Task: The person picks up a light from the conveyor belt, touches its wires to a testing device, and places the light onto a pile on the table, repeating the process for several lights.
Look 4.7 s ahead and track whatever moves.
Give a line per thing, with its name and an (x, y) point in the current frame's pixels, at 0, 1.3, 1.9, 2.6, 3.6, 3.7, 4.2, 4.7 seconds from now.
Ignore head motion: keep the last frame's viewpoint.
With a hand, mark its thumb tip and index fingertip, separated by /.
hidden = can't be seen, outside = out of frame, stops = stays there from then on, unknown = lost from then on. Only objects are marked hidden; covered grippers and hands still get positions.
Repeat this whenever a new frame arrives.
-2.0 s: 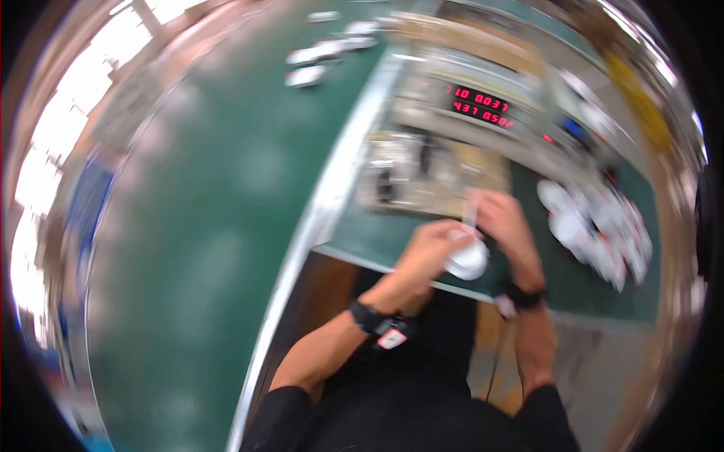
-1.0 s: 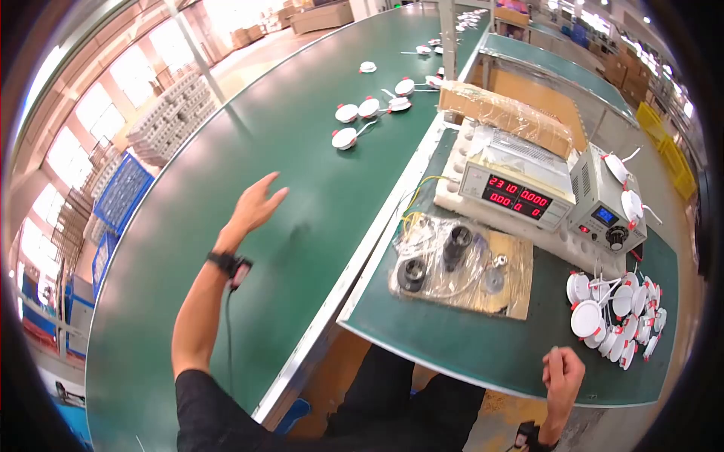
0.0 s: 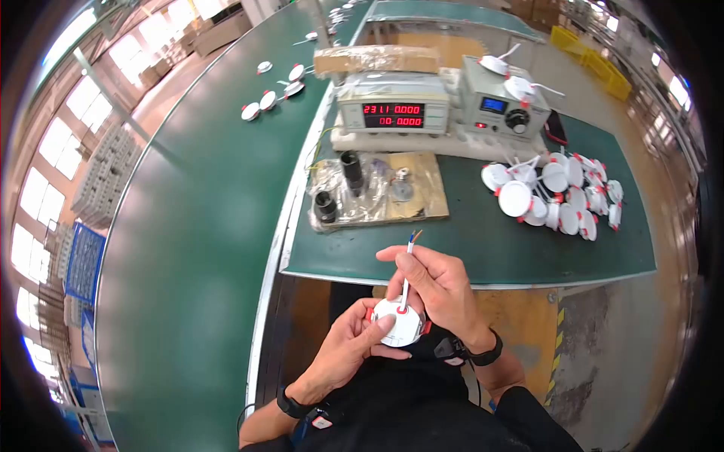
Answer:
white round downlight with red clips: (397, 323) (396, 308) (405, 270) (412, 229) (420, 223) stops
left hand: (391, 318)/(397, 309) (381, 260)/(396, 244) (416, 278)/(425, 255) (427, 234)/(434, 221) (431, 230)/(438, 220) stops
right hand: (402, 261)/(385, 257) (393, 253)/(388, 267) (405, 211)/(404, 228) (406, 190)/(415, 208) stops

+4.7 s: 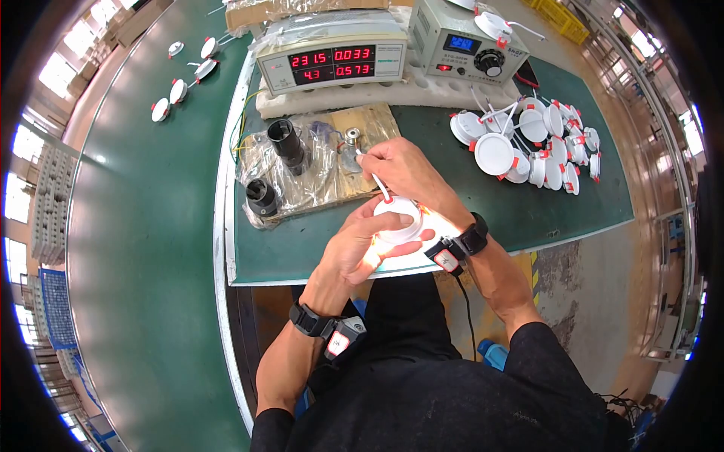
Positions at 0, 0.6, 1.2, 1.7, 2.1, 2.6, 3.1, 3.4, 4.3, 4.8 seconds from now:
white round downlight with red clips: (397, 220) (399, 220) outside hidden hidden hidden outside outside outside hidden
white round downlight with red clips: (161, 110) (161, 110) (161, 110) (161, 110) (161, 110) (155, 128) (175, 271) (187, 276) (211, 314) (201, 346)
white round downlight with red clips: (178, 92) (178, 92) (178, 92) (178, 92) (178, 92) (174, 110) hidden hidden (154, 314) hidden
white round downlight with red clips: (205, 69) (205, 69) (205, 69) (205, 69) (205, 69) (196, 93) (187, 244) (192, 239) (197, 281) (189, 306)
left hand: (407, 219)/(410, 199) (389, 196)/(410, 198) (198, 418)/(200, 414) (122, 405)/(123, 406) (166, 107)/(146, 108) (196, 98)/(189, 107) (159, 226)/(154, 230) (178, 219)/(166, 218) (213, 296)/(181, 264) (193, 327)/(177, 287)
right hand: (364, 160)/(376, 177) (364, 159)/(377, 176) (402, 193)/(411, 211) (487, 197)/(482, 219) (556, 208)/(550, 222) (509, 181)/(504, 198) (528, 218)/(522, 237) (516, 249)/(509, 265) (504, 268)/(494, 282) (492, 268)/(486, 280)

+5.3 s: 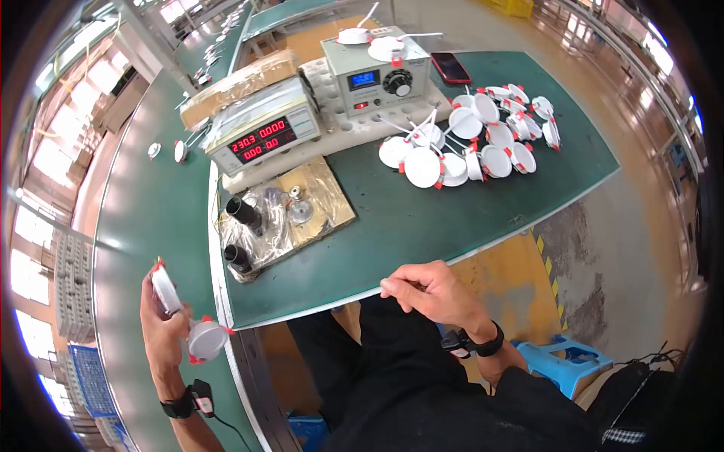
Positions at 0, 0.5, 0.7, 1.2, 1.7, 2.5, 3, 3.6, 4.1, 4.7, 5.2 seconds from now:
white round downlight with red clips: (207, 339) (436, 133) (394, 170) stops
white round downlight with red clips: hidden hidden hidden (347, 292) (326, 360) (340, 344) (337, 308) (339, 259) (339, 253) (339, 252) (335, 248)
white round downlight with red clips: (165, 289) (457, 109) (460, 124) hidden hidden hidden hidden hidden hidden hidden hidden
left hand: (183, 312)/(164, 265) (439, 120)/(454, 79) (418, 97)/(439, 72) (333, 258)/(346, 220) (249, 306)/(265, 300) (289, 301)/(303, 291) (343, 318)/(333, 275) (331, 259)/(336, 236) (336, 254)/(341, 233) (333, 247)/(339, 231) (330, 244)/(336, 225)
right hand: (387, 285)/(388, 297) (454, 273)/(446, 284) (461, 268)/(453, 279) (372, 278)/(364, 257) (301, 331)/(299, 322) (308, 309)/(308, 312) (300, 251)/(304, 264) (299, 213)/(309, 228) stops

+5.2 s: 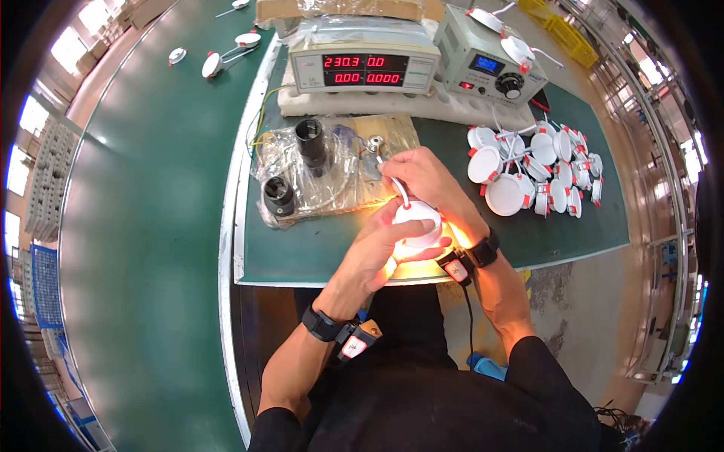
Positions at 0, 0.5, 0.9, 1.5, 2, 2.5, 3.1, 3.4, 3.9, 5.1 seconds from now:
white round downlight with red clips: (416, 225) (418, 227) (418, 226) (418, 226) (421, 232) (204, 445) hidden hidden hidden hidden
white round downlight with red clips: (212, 66) (212, 66) (212, 66) (212, 66) (212, 66) (212, 66) (212, 66) (208, 70) hidden (415, 392)
white round downlight with red clips: (248, 40) (248, 40) (248, 40) (248, 40) (248, 40) (248, 40) (248, 40) (248, 40) (194, 142) (176, 244)
left hand: (430, 223)/(429, 201) (433, 222)/(432, 203) (437, 220)/(432, 203) (434, 220)/(431, 205) (422, 213)/(431, 210) (194, 446)/(199, 443) (181, 121)/(174, 85) (223, 74)/(223, 58) (171, 180)/(169, 176) (330, 299)/(359, 320)
right hand: (387, 171)/(394, 189) (387, 173)/(394, 189) (389, 173)/(394, 188) (389, 173)/(393, 187) (391, 173)/(397, 188) (432, 188)/(430, 208) (535, 214)/(529, 235) (535, 211)/(527, 229) (501, 222)/(497, 243) (375, 336)/(371, 327)

